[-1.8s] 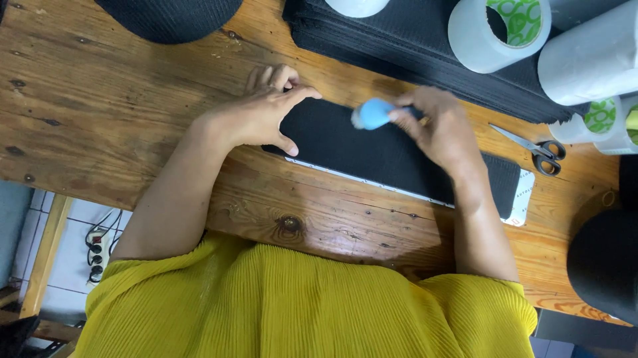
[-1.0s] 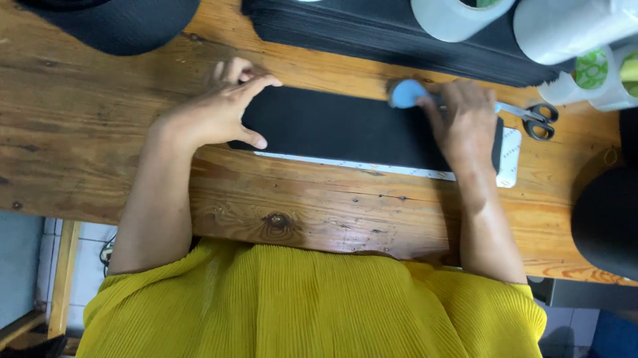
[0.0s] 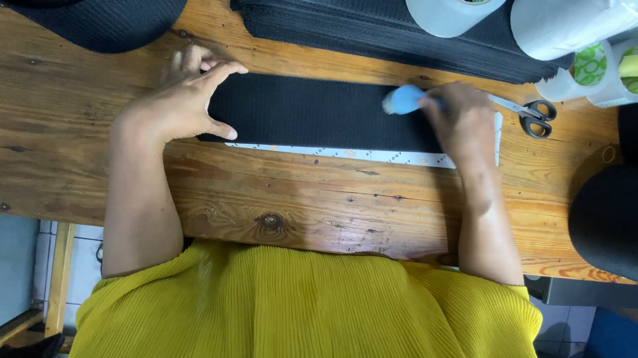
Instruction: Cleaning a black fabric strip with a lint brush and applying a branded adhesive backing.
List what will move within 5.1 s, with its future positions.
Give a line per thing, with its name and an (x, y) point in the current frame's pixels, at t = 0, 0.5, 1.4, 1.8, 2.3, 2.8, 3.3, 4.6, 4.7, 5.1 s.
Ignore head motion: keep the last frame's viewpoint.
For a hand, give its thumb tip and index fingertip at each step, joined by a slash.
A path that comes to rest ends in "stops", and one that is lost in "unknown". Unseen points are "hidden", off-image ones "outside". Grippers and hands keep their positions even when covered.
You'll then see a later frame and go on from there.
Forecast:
blue lint brush: (419, 100) (465, 94) (414, 123) (406, 130) (419, 135) (451, 121) (452, 134) (433, 127) (487, 96) (460, 96)
left hand: (231, 139)/(245, 75) (227, 119)/(237, 70) (326, 143)/(328, 82) (325, 142)/(329, 86) (324, 132)/(328, 82) (322, 131)/(328, 83) (322, 134)/(328, 84) (320, 133)/(333, 91) stops
right hand: (417, 101)/(429, 96) (456, 103)/(467, 86) (417, 127)/(417, 118) (405, 136)/(404, 123) (420, 142)/(419, 136) (452, 130)/(454, 119) (454, 140)/(452, 136) (432, 135)/(437, 127) (478, 101)/(492, 95) (452, 101)/(468, 96)

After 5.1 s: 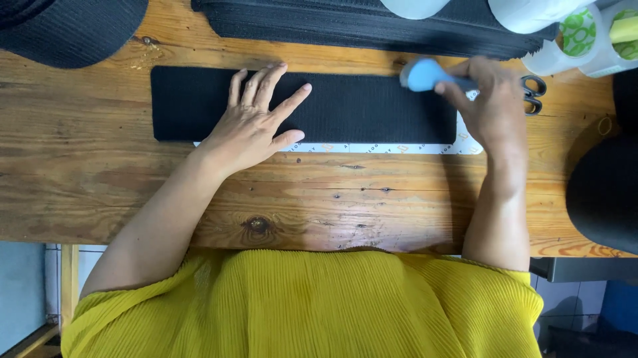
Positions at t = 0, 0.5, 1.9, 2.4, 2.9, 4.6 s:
blue lint brush: (442, 79) (427, 94) (424, 114) (425, 118) (423, 99) (405, 112)
left hand: (300, 132)/(308, 86) (299, 133)/(308, 85) (364, 141)/(370, 90) stops
right hand: (434, 84)/(449, 78) (425, 100)/(430, 93) (429, 119)/(425, 113) (431, 118)/(427, 114) (421, 104)/(423, 95) (396, 119)/(394, 103)

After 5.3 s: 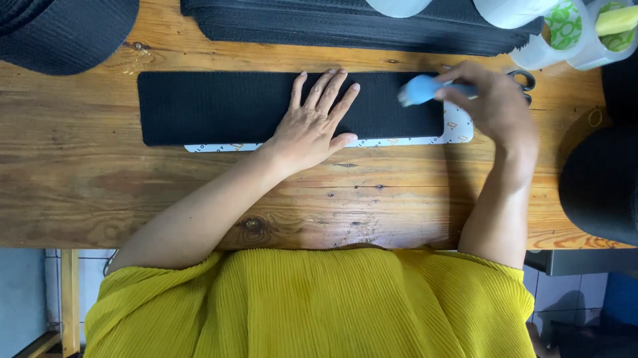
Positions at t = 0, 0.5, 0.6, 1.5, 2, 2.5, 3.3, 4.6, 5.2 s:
blue lint brush: (437, 89) (480, 97) (452, 104) (427, 90) (419, 108) (425, 142) (428, 128) (456, 80) (409, 79)
right hand: (435, 94)/(434, 82) (471, 103)/(477, 94) (453, 113)/(451, 100) (429, 100)/(427, 89) (426, 119)/(424, 113) (429, 147)/(423, 144) (432, 136)/(425, 129) (453, 95)/(460, 86) (411, 83)/(421, 75)

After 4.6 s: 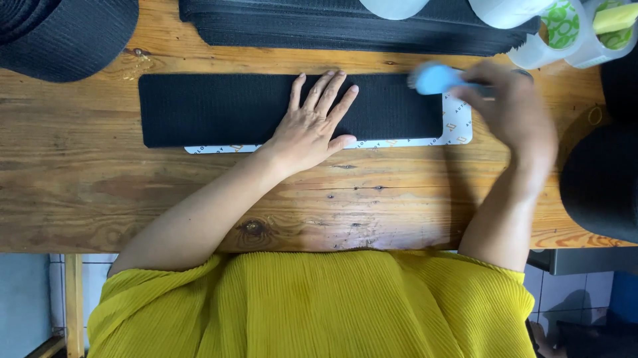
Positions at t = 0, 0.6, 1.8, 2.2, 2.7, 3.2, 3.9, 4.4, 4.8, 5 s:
blue lint brush: (452, 81) (405, 81) (426, 89) (440, 81) (476, 86) (493, 107) (545, 107) (543, 127) (514, 92) (485, 72)
black fabric strip: (289, 107) (288, 107) (294, 110) (292, 122) (292, 123) (300, 123) (290, 104) (292, 75) (312, 112) (312, 101)
left hand: (355, 137)/(356, 87) (354, 138)/(356, 87) (206, 110)/(200, 56) (202, 103)/(203, 84) (195, 108)/(186, 103) (189, 106)/(174, 103) (170, 91)/(166, 112) (178, 95)/(175, 114) (183, 76)/(169, 79) (194, 71)/(184, 76)
right hand: (449, 96)/(455, 86) (407, 84)/(417, 77) (421, 107)/(429, 92) (435, 95)/(442, 86) (467, 95)/(472, 86) (492, 112)/(495, 104) (523, 85)/(524, 84) (517, 110)/(496, 99) (501, 85)/(497, 69) (476, 77)/(476, 68)

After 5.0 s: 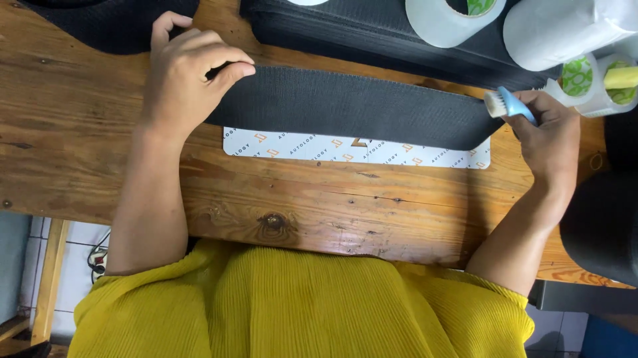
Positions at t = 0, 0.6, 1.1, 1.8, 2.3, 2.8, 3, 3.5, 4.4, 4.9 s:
blue lint brush: (512, 105) (518, 135) (574, 124) (382, 106) (343, 163) (411, 245) (376, 236) (371, 145) (451, 147) (460, 176)
black fabric strip: (354, 107) (361, 114) (380, 100) (336, 49) (321, 44) (309, 39) (320, 44) (315, 49) (367, 119) (372, 100)
white branded adhesive backing: (356, 148) (356, 148) (356, 148) (356, 128) (320, 205) (339, 235) (354, 210) (348, 180) (350, 148) (350, 148)
left hand: (257, 62)/(246, 65) (262, 104)/(252, 98) (257, 58)/(243, 61) (252, 42)/(247, 52) (239, 35)/(237, 45) (215, 24)/(213, 31) (218, 25)/(215, 33) (216, 28)/(211, 34) (265, 74)/(260, 90) (275, 76)/(265, 86)
right hand: (503, 109)/(504, 101) (511, 140)/(507, 125) (549, 98)/(561, 104) (388, 125)/(382, 94) (342, 206)/(349, 145) (411, 239)/(410, 219) (384, 241)/(382, 224) (377, 152)/(374, 135) (465, 146)/(485, 102) (473, 159)/(468, 156)

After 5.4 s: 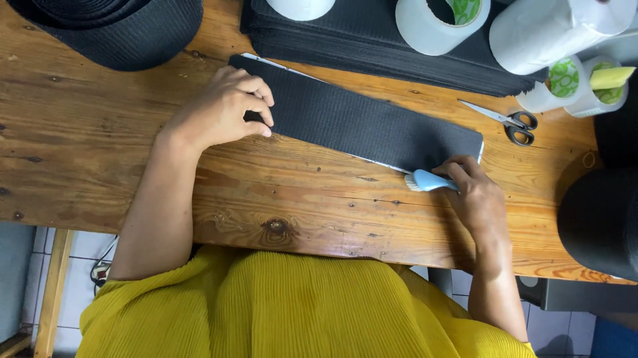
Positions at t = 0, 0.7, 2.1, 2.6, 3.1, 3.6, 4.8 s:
blue lint brush: (437, 182) (357, 123) (286, 96) (285, 84) (417, 122) (414, 121) (403, 128)
black fabric strip: (354, 122) (365, 128) (361, 118) (364, 117) (358, 112) (355, 111) (336, 99)
left hand: (269, 136)/(268, 127) (277, 131)/(277, 68) (269, 128)/(235, 49) (270, 123)/(239, 48) (268, 122)/(217, 36) (242, 87)/(232, 62) (211, 84)/(202, 57)
right hand: (446, 189)/(436, 172) (358, 132)/(351, 114) (292, 100)/(280, 83) (293, 94)/(282, 74) (418, 131)/(413, 112) (417, 132)/(413, 111) (406, 134)/(403, 119)

